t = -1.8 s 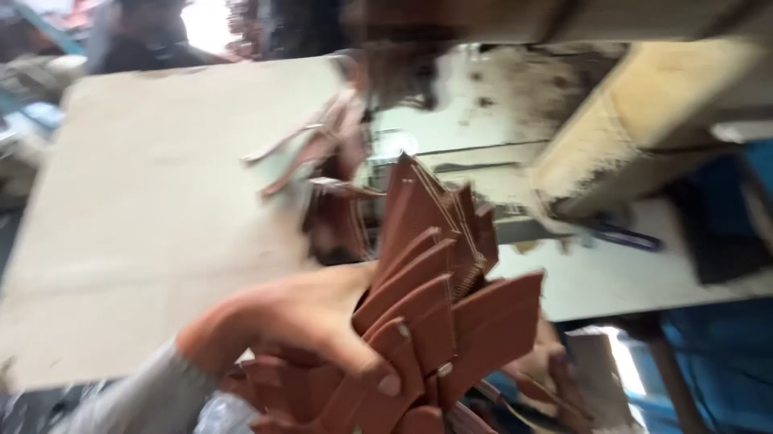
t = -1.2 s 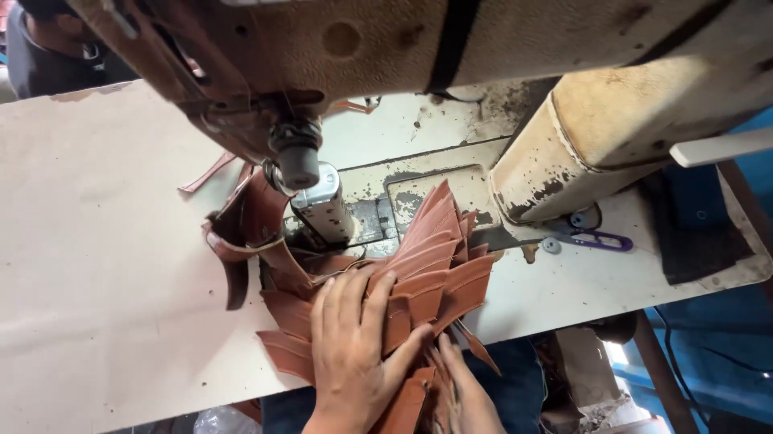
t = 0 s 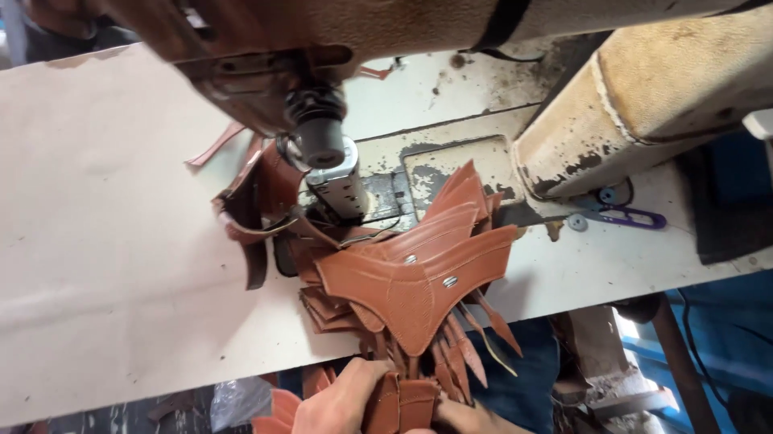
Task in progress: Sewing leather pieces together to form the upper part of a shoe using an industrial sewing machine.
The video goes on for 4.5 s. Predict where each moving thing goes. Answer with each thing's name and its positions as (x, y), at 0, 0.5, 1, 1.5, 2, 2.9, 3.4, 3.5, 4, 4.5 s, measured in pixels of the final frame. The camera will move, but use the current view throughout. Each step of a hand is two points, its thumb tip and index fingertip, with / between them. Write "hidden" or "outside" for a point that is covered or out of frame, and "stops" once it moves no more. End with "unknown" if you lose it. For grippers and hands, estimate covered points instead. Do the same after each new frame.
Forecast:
stack of brown leather shoe uppers: (411, 289) (446, 287) (436, 302) (334, 320) stops
brown leather shoe upper: hidden hidden (421, 257) (288, 274) (258, 265) (220, 236) (220, 236) (220, 236) (220, 236) hidden
brown leather shoe upper: hidden hidden hidden hidden hidden (407, 271) (376, 268) (352, 260) (313, 232) (302, 172)
left hand: (396, 404)/(390, 362) (482, 224)/(434, 198) (426, 275)/(398, 226) (301, 250)/(291, 210) (280, 250)/(292, 211) (276, 191)/(269, 166) (376, 304)/(351, 251) (342, 282)/(332, 240) (284, 204)/(288, 198) (287, 148)/(293, 144)

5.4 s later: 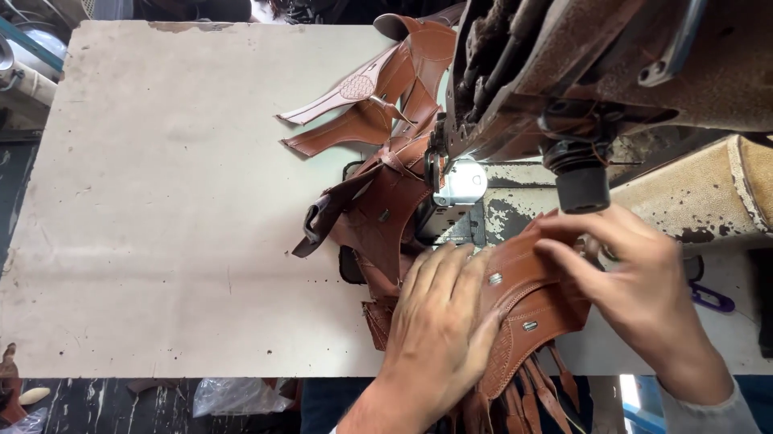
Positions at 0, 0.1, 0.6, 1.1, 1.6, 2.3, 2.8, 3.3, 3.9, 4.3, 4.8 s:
brown leather shoe upper: (489, 277) (507, 287) (413, 230) (411, 172) (378, 91) stops
brown leather shoe upper: hidden hidden hidden (462, 289) (486, 266) (410, 236) (405, 177) (345, 171) stops
brown leather shoe upper: hidden hidden hidden hidden hidden hidden (455, 306) (548, 331) (413, 235) (402, 229) (404, 232)
left hand: (497, 316)/(483, 250) (509, 320)/(494, 248) (408, 211)/(413, 190) (402, 151)/(413, 131) (487, 273)/(483, 242) (404, 211)/(412, 198) (407, 143)/(413, 144) (507, 304)/(511, 271) (400, 222)/(413, 191) (384, 206)/(408, 183) (387, 207)/(409, 185)
right hand: (535, 273)/(543, 224) (545, 276)/(542, 245) (476, 244)/(449, 193) (506, 258)/(481, 199) (519, 290)/(531, 216) (471, 257)/(442, 195) (500, 275)/(461, 210) (571, 351)/(568, 318) (486, 254)/(452, 201) (489, 262)/(442, 201) (472, 258)/(440, 195)

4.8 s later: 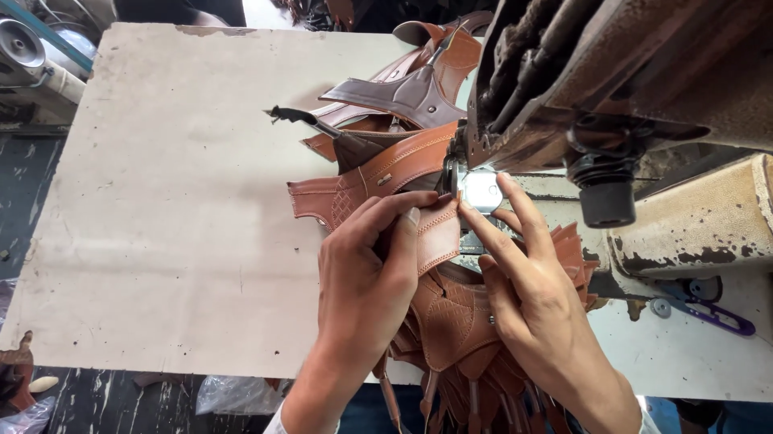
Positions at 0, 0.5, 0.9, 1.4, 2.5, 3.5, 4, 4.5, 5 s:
brown leather shoe upper: (423, 241) (427, 235) (422, 217) (394, 230) stops
brown leather shoe upper: hidden hidden hidden hidden (344, 320) (337, 324) (311, 366) (286, 407) (294, 431)
brown leather shoe upper: hidden hidden hidden (486, 321) (460, 326) (458, 327) (457, 331) (445, 329) (449, 332)
left hand: (408, 216)/(431, 195) (412, 208)/(433, 187) (411, 187)/(432, 169) (461, 247)/(461, 231) (423, 402)/(424, 375) (387, 403)/(409, 382) (381, 424)/(376, 398) outside/(356, 392) outside/(315, 410)
right hand: (492, 270)/(462, 206) (497, 269)/(464, 198) (512, 276)/(470, 207) (548, 334)/(568, 271) (511, 311)/(506, 292) (494, 332)/(491, 309) (492, 335)/(491, 313) (490, 332)/(488, 308) (488, 339)/(484, 307)

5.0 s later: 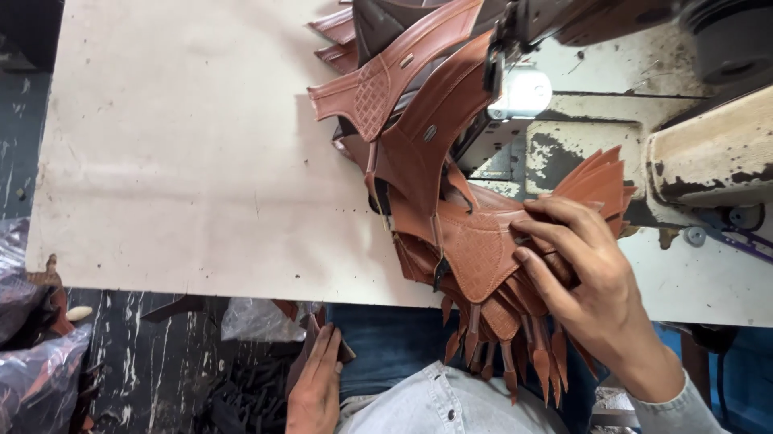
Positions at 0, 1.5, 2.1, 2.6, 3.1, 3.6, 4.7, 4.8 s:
brown leather shoe upper: (481, 247) (483, 126) (474, 79) (396, 87) stops
brown leather shoe upper: hidden hidden (504, 230) (561, 246) (475, 144) (467, 89) outside outside
brown leather shoe upper: hidden hidden hidden hidden hidden (500, 212) (575, 236) (606, 228)
left hand: (334, 363)/(336, 331) (479, 91)/(474, 85) (468, 35)/(473, 31) (583, 240)/(575, 185) (468, 117)/(484, 76) (454, 51)/(480, 19) (574, 252)/(571, 211) (598, 253)/(595, 199)
right hand: (524, 255)/(520, 221) (543, 175)/(515, 87) (585, 203)/(596, 124) (570, 249)/(573, 231) (540, 170)/(517, 98) (546, 174)/(517, 99) (614, 225)/(647, 185) (617, 226)/(622, 210)

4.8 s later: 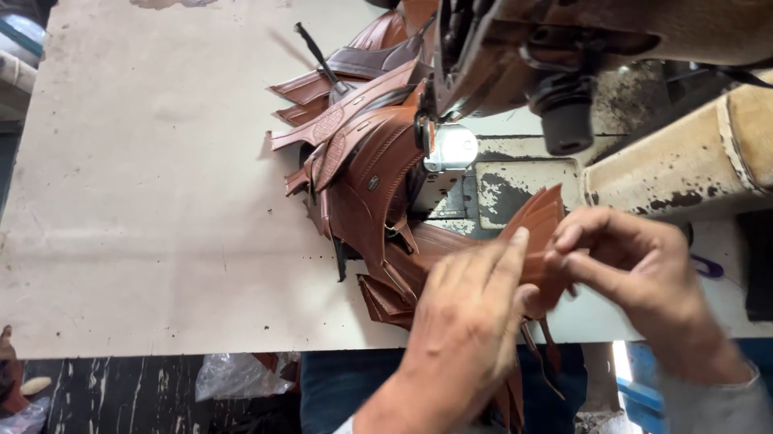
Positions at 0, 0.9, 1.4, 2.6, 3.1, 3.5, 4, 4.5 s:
brown leather shoe upper: (525, 268) (394, 171) (332, 27) stops
brown leather shoe upper: hidden (436, 264) (486, 273) (392, 145) (330, 92) stops
brown leather shoe upper: hidden hidden hidden (464, 274) (515, 266) (400, 207) (394, 153) (370, 106)
brown leather shoe upper: hidden hidden hidden hidden hidden hidden (434, 266) (498, 279)
left hand: (518, 290)/(510, 243) (387, 134)/(398, 115) (408, 146)/(410, 122) (379, 122)/(398, 100) (499, 267)/(490, 219) (389, 188)/(404, 155) (383, 135)/(395, 111) (443, 222)/(453, 206)
right hand: (547, 264)/(552, 249) (487, 216)/(444, 160) (537, 266)/(555, 213) (512, 237)/(493, 176) (520, 283)/(519, 266) (456, 205)/(438, 160) (483, 220)/(440, 161) (543, 250)/(566, 192)

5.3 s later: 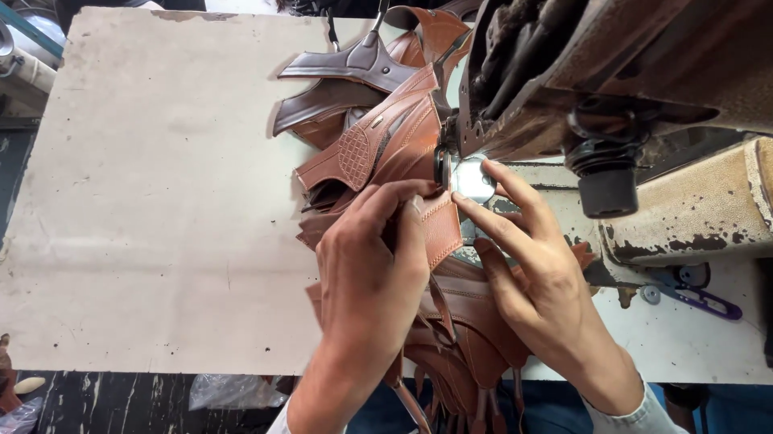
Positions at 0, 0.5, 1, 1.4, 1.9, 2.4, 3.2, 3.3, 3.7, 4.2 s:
brown leather shoe upper: (429, 231) (427, 178) (371, 224) stops
brown leather shoe upper: hidden (485, 309) (537, 278) (437, 259) (427, 221) (419, 182) (357, 218) stops
brown leather shoe upper: hidden hidden hidden hidden (483, 331) (496, 330) (432, 262) (418, 254) (420, 235) (421, 182)
brown leather shoe upper: hidden hidden hidden hidden hidden hidden hidden (458, 329) (458, 329) (478, 332)
left hand: (407, 200)/(418, 183) (417, 146)/(433, 144) (502, 274)/(502, 254) (432, 225)/(440, 207) (413, 185)/(418, 176) (421, 155)/(423, 158) (420, 246)/(431, 215) (404, 238)/(416, 207) (397, 214)/(415, 185) (411, 169)/(430, 144)
right hand: (490, 252)/(460, 197) (532, 262)/(515, 204) (581, 287)/(599, 259) (491, 248)/(486, 219) (489, 266)/(462, 205) (520, 316)/(517, 255) (476, 274)/(492, 186) (473, 272)/(477, 197) (478, 280)/(456, 207) (530, 301)/(541, 234)

